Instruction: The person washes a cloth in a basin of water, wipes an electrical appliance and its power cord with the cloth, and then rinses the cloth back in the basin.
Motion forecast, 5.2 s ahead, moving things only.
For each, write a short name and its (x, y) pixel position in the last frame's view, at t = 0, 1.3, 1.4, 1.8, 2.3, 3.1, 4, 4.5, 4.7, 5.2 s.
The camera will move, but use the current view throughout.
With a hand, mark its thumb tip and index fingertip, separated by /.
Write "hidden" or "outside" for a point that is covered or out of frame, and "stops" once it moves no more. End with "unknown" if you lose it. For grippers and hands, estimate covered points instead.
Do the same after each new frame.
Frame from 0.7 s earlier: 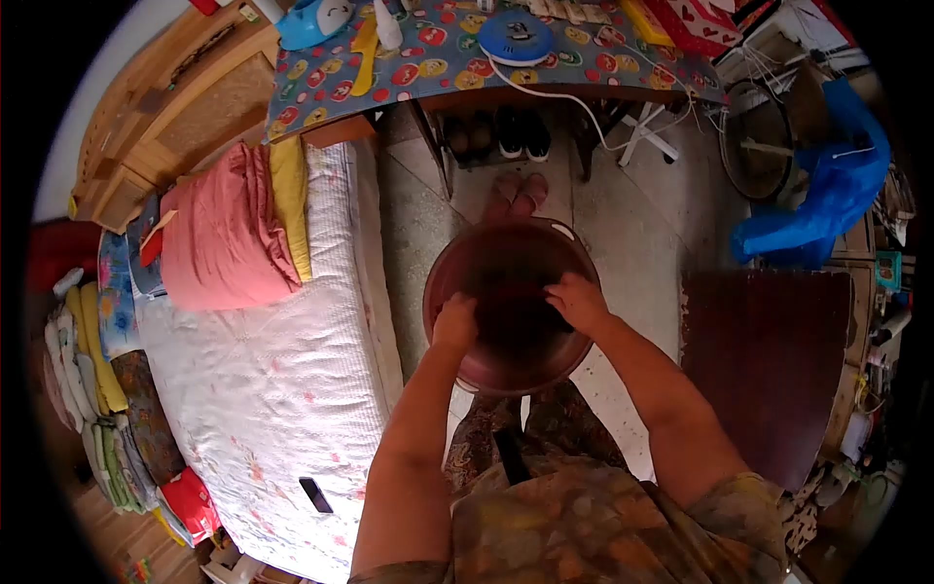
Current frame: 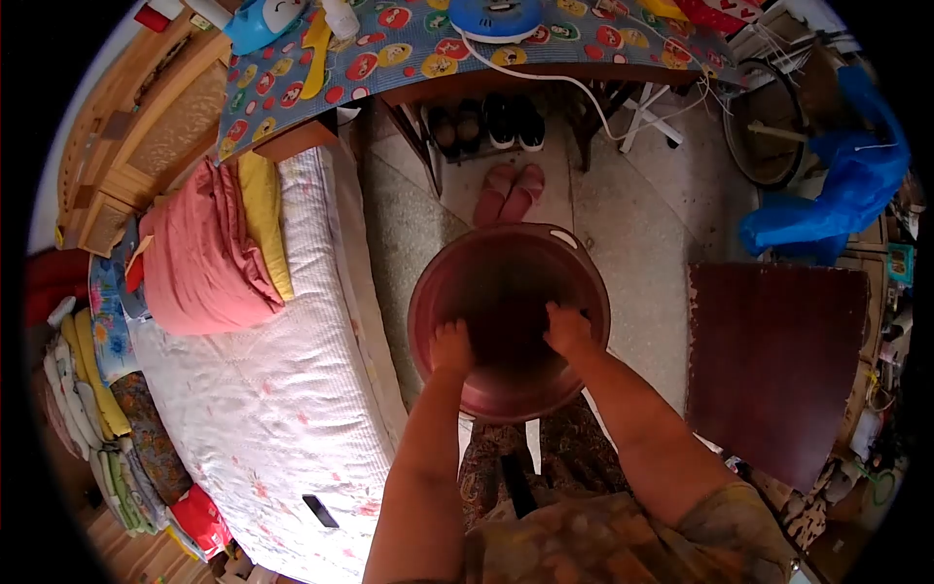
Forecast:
dark red cloth: (511, 330) (487, 363) (490, 358) (502, 343) (493, 348) (505, 337) (509, 341) (512, 341) (507, 340) (498, 331)
left hand: (468, 354)/(458, 320) (478, 327)/(496, 321) (484, 320)/(500, 314) (482, 324)/(498, 320) (473, 320)/(487, 312) (471, 342)/(463, 324) (493, 313)/(504, 313) (495, 319)/(507, 317) (487, 310)/(505, 312) (460, 309)/(466, 306)
right hand: (544, 335)/(548, 302) (479, 412)/(485, 396) (479, 391)/(488, 379) (497, 348)/(504, 325) (508, 338)/(503, 331) (537, 352)/(535, 308) (514, 315)/(523, 309) (534, 301)/(532, 307) (510, 339)/(516, 321) (529, 293)/(535, 292)

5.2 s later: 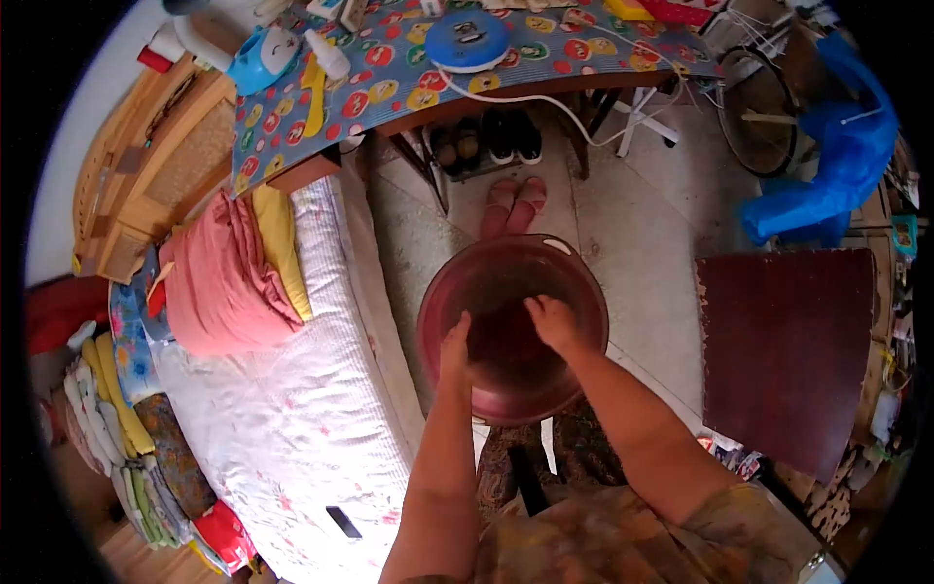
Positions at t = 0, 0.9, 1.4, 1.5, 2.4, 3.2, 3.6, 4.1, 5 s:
dark red cloth: (502, 337) (521, 343) (524, 356) (513, 349) (491, 370) (493, 359) (495, 355) (499, 365) (513, 350)
left hand: (465, 319)/(472, 316) (487, 330)/(487, 328) (503, 360)/(498, 334) (481, 362)/(464, 330) (464, 339)/(481, 335) (479, 337)/(496, 329) (477, 337)/(494, 331) (486, 332)/(507, 322) (478, 348)/(471, 341)
right hand: (527, 299)/(535, 298) (547, 317)/(556, 319) (544, 358)/(536, 328) (550, 349)/(550, 325) (506, 391)/(494, 370) (481, 371)/(497, 348) (485, 367)/(504, 343) (488, 372)/(505, 346) (557, 341)/(538, 316)

